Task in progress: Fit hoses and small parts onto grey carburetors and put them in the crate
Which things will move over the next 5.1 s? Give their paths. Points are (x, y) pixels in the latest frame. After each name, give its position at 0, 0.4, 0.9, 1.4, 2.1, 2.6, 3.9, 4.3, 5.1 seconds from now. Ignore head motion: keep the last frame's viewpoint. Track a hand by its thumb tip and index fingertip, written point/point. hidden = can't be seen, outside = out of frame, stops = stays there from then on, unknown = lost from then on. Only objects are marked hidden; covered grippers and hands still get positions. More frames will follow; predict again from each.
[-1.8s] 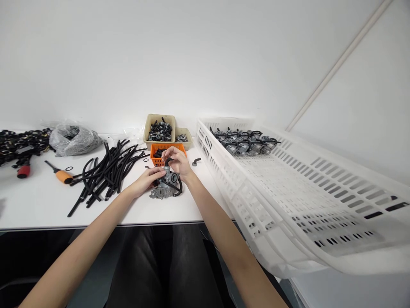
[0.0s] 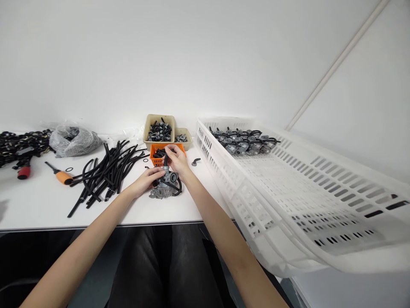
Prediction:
right hand: (166, 148)/(167, 149) (166, 148)/(166, 150) (167, 152)/(165, 150) (165, 150)/(167, 148) (166, 152)/(166, 149) (165, 151)/(167, 149) (171, 157)/(166, 149) (170, 155)/(166, 150) (166, 150)/(167, 149)

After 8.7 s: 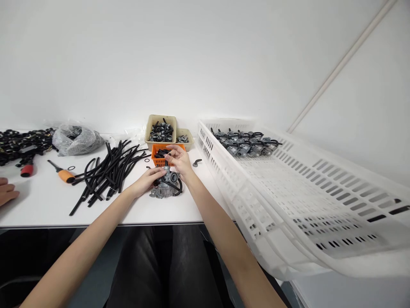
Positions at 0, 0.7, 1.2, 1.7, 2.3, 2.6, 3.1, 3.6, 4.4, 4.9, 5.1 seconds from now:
grey carburetor with black hoses: (167, 183) (167, 183) (167, 183) (167, 184) (160, 174) (150, 163) (142, 163) (146, 162) (150, 158) stops
left hand: (167, 172)/(168, 174) (167, 172)/(167, 174) (167, 172)/(167, 175) (168, 172)/(169, 173) (155, 163)/(155, 165) (141, 157)/(138, 159) (136, 159)/(126, 159) (134, 161)/(127, 155) (158, 166)/(139, 144) (156, 167)/(137, 149) (156, 167)/(138, 151)
right hand: (164, 156)/(167, 148) (164, 156)/(167, 147) (166, 155)/(167, 147) (168, 153)/(170, 145) (170, 151)/(166, 147) (151, 176)/(156, 149) (149, 191)/(154, 149) (149, 187)/(154, 151) (165, 156)/(159, 154) (165, 158)/(158, 150) (163, 163)/(158, 150)

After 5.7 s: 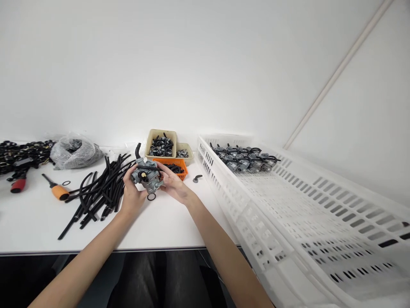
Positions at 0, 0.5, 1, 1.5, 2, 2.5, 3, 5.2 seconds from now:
right hand: (162, 178)/(155, 164) (162, 175)/(152, 168) (159, 177)/(152, 166) (159, 180)/(153, 165) (159, 176)/(154, 166) (156, 179)/(153, 168) (157, 180)/(152, 172) (156, 185)/(153, 174)

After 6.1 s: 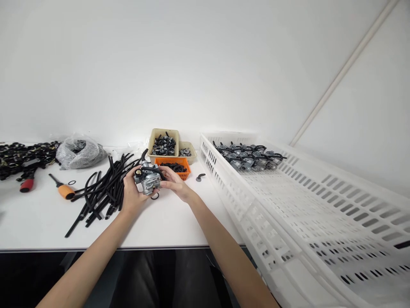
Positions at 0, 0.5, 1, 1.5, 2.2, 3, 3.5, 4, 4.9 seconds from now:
grey carburetor with black hoses: (148, 178) (154, 181) (156, 180) (155, 174) (154, 174) (151, 172) (152, 173) (156, 178) (159, 178)
right hand: (159, 184)/(156, 168) (162, 175)/(158, 170) (159, 178)/(160, 172) (161, 176)/(163, 169) (156, 180)/(163, 161) (158, 176)/(159, 161) (166, 166)/(161, 162) (164, 171)/(162, 165) (161, 177)/(166, 161)

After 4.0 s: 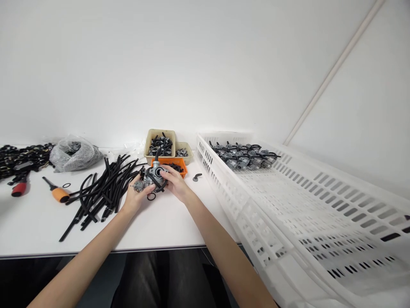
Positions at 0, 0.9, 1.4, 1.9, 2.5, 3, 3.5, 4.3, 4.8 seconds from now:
grey carburetor with black hoses: (152, 178) (155, 178) (156, 185) (158, 187) (160, 189) stops
left hand: (154, 184)/(150, 178) (153, 180)/(150, 168) (156, 182)/(155, 176) (159, 184)/(156, 177) (162, 188)/(158, 178) stops
right hand: (160, 171)/(158, 166) (157, 178)/(162, 161) (160, 173)/(157, 163) (161, 169)/(156, 168) (164, 166)/(159, 173) (167, 164)/(160, 175) (168, 164)/(161, 174) stops

